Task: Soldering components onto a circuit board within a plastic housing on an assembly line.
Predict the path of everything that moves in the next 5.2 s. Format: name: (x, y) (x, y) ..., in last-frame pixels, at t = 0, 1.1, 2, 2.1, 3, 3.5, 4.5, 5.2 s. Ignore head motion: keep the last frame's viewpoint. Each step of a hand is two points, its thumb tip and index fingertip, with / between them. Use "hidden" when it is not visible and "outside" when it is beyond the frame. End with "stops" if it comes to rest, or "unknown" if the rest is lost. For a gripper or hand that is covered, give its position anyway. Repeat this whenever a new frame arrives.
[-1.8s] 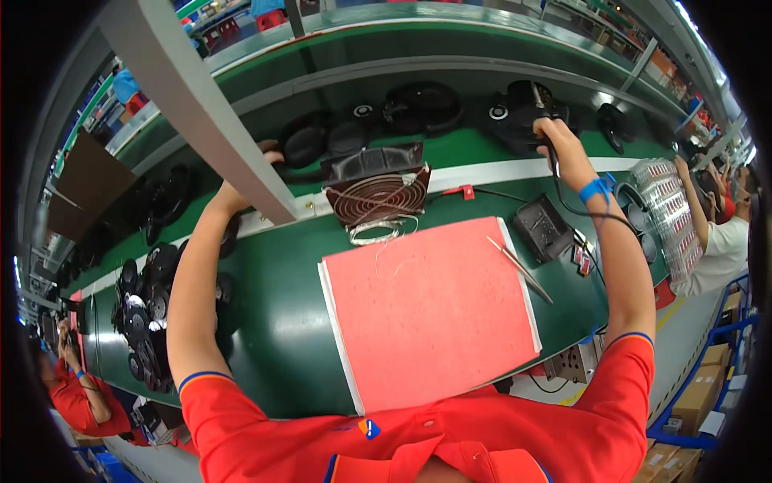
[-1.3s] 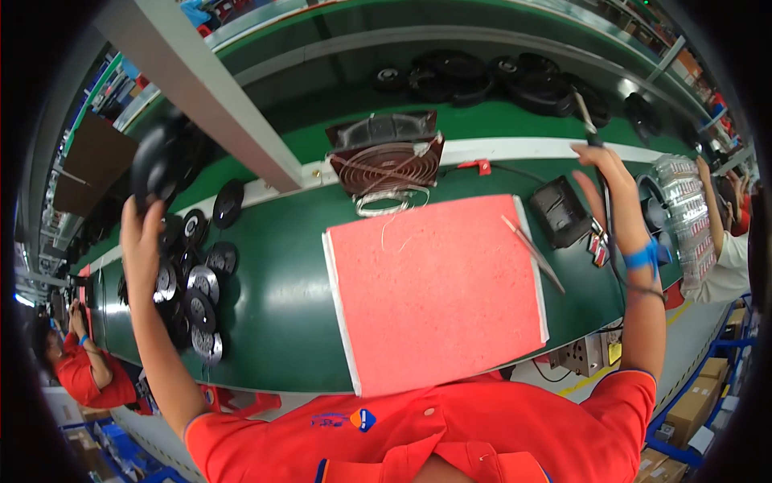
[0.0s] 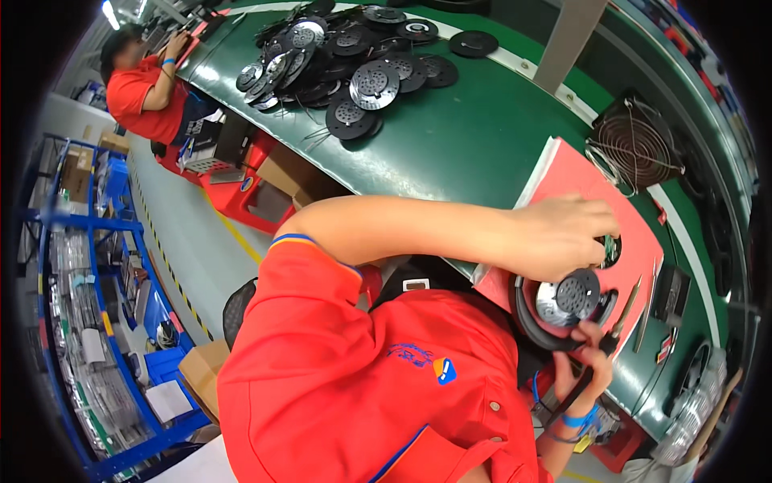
soldering iron: (603, 353) (652, 273) (645, 276) (644, 276) (644, 233) (667, 250) (632, 294) (629, 290)
black headphones with exposed circuit board: (567, 292) (579, 289) (574, 288) (573, 287) (572, 277) stops
round black speaker plate with wires: hidden (533, 253) (541, 256) (541, 256) (537, 254) (515, 260) stops
left hand: (579, 254)/(585, 242) (604, 262)/(601, 261) (615, 224)/(611, 225) (614, 223)/(609, 224) (609, 226)/(605, 225) (588, 221)/(589, 215) (583, 225)/(580, 221) (583, 222)/(579, 218)
right hand: (559, 353)/(588, 353) (612, 276)/(635, 267) (604, 277)/(628, 266) (605, 281)/(629, 271) (610, 239)/(630, 228) (642, 250)/(655, 239) (648, 293)/(624, 294) (641, 284)/(622, 287)

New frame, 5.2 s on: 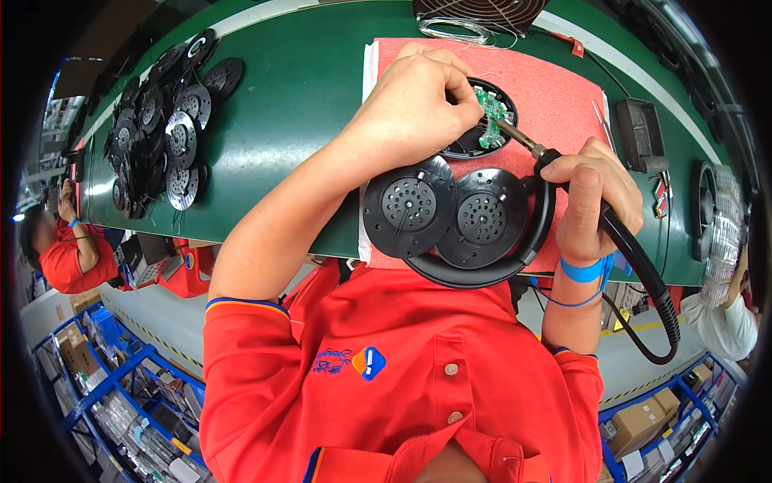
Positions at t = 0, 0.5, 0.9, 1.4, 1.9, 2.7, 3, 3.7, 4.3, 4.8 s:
right hand: (580, 162)/(557, 170) (578, 161)/(557, 169) (590, 162)/(563, 173) (595, 167)/(565, 175) (579, 164)/(557, 172) (584, 163)/(561, 171) unknown

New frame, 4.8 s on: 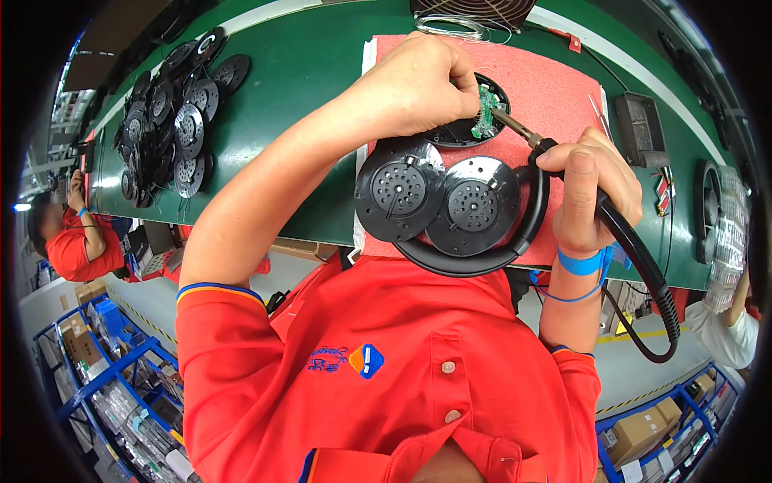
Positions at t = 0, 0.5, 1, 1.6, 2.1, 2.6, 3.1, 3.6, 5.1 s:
soldering iron: (561, 163) (554, 156) (550, 155) (563, 162) (556, 162) (560, 163) (537, 254) (687, 219) (595, 208)
black headphones with exposed circuit board: (470, 181) (470, 181) (470, 181) (470, 181) (470, 181) (470, 181) (470, 181) (633, 115) hidden
round black speaker plate with wires: (399, 188) (398, 189) (396, 189) (395, 189) (398, 190) (396, 190) (397, 187) (597, 85) hidden
left hand: (466, 106)/(455, 101) (465, 100)/(457, 96) (466, 99)/(459, 97) (463, 100)/(454, 95) (468, 107)/(459, 100) (465, 107)/(454, 101) (464, 105)/(457, 101) outside (352, 132)/(345, 95)
right hand: (571, 149)/(555, 160) (558, 142)/(546, 152) (540, 138)/(538, 154) (563, 149)/(553, 159) (563, 151)/(546, 159) (565, 155)/(547, 158) (487, 280)/(518, 263) (639, 215)/(663, 221) (561, 231)/(571, 216)

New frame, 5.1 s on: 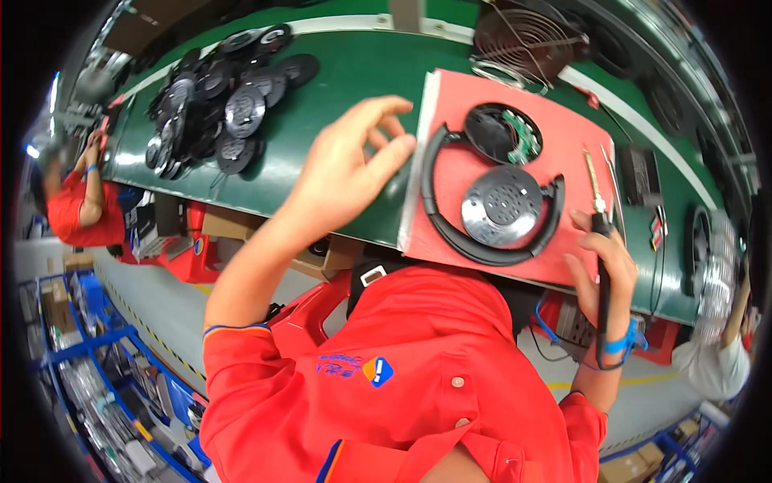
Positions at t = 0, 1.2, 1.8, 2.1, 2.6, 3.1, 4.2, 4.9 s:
soldering iron: (602, 237) (598, 186) (604, 170) (598, 155) (584, 165) (569, 135) (566, 124) (607, 178)
black headphones with exposed circuit board: (495, 187) (503, 210) (511, 208) (516, 209) (505, 209) (499, 203) stops
round black speaker plate with wires: hidden hidden (431, 181) (452, 195) (452, 185) (435, 183) (451, 182) (434, 188)
left hand: (418, 147)/(413, 114) (238, 70)/(239, 66) (521, 146)/(517, 148) (544, 163)/(541, 165) (534, 138)/(528, 142) (514, 140)/(512, 135) (517, 132)/(516, 128) (501, 146)/(500, 143)
right hand: (572, 257)/(583, 241) (561, 196)/(571, 186) (561, 187)/(580, 170) (559, 173)/(575, 155) (552, 184)/(564, 167) (535, 160)/(546, 139) (529, 147)/(544, 121) (616, 201)/(602, 171)

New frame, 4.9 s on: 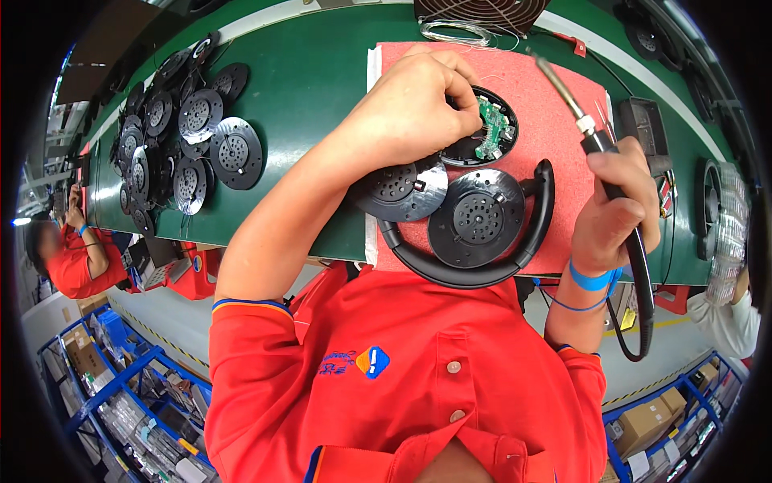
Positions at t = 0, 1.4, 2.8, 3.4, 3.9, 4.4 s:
soldering iron: (606, 163) (566, 180) (567, 183) stops
right hand: (618, 199)/(598, 151) (572, 168)/(557, 179) (574, 170)/(558, 181) (576, 173)/(561, 186) stops

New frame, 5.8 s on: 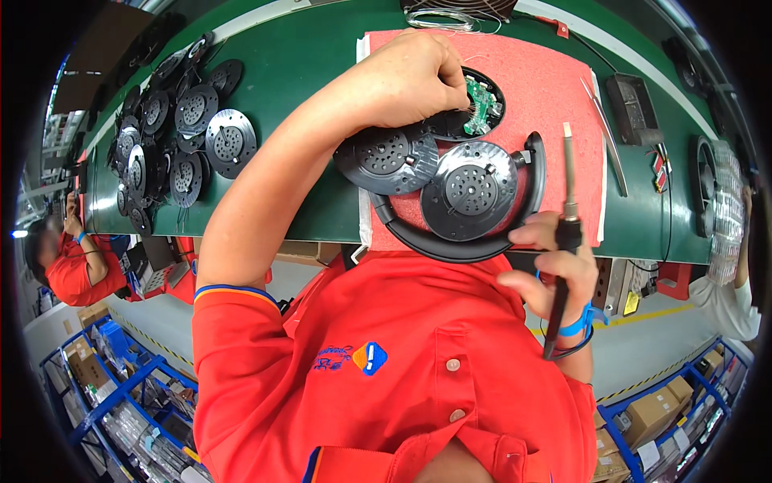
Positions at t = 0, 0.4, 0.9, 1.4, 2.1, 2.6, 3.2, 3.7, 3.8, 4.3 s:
soldering iron: (567, 248) (544, 252) (706, 99) (677, 63) (622, 136) (593, 124) (568, 125) (573, 131) (572, 129) (595, 119)
black headphones with exposed circuit board: (462, 169) (459, 174) (653, 38) (637, 8) hidden hidden hidden hidden hidden hidden
black headphones with exposed circuit board: hidden hidden hidden outside (471, 151) (483, 171) (484, 173) (483, 176) (478, 179) (477, 179)
round black speaker plate with wires: (230, 142) (230, 142) (230, 142) (230, 142) (230, 142) (230, 142) (330, 151) (330, 153) (340, 159) (424, 176)
left hand: (461, 103)/(452, 93) (430, 76)/(423, 72) outside (152, 29)/(147, 29) (441, 91)/(434, 68) (433, 117)/(437, 105) (345, 182)/(339, 154) (347, 96)/(346, 98) (381, 108)/(379, 113) (532, 140)/(526, 143)
right hand: (494, 281)/(542, 262) (511, 255)/(521, 266) (677, 103)/(692, 96) (660, 66)/(668, 56) (584, 163)/(600, 154) (557, 145)/(565, 132) (540, 145)/(542, 132) (541, 149)/(550, 137) (542, 150)/(547, 136) (545, 141)/(570, 127)

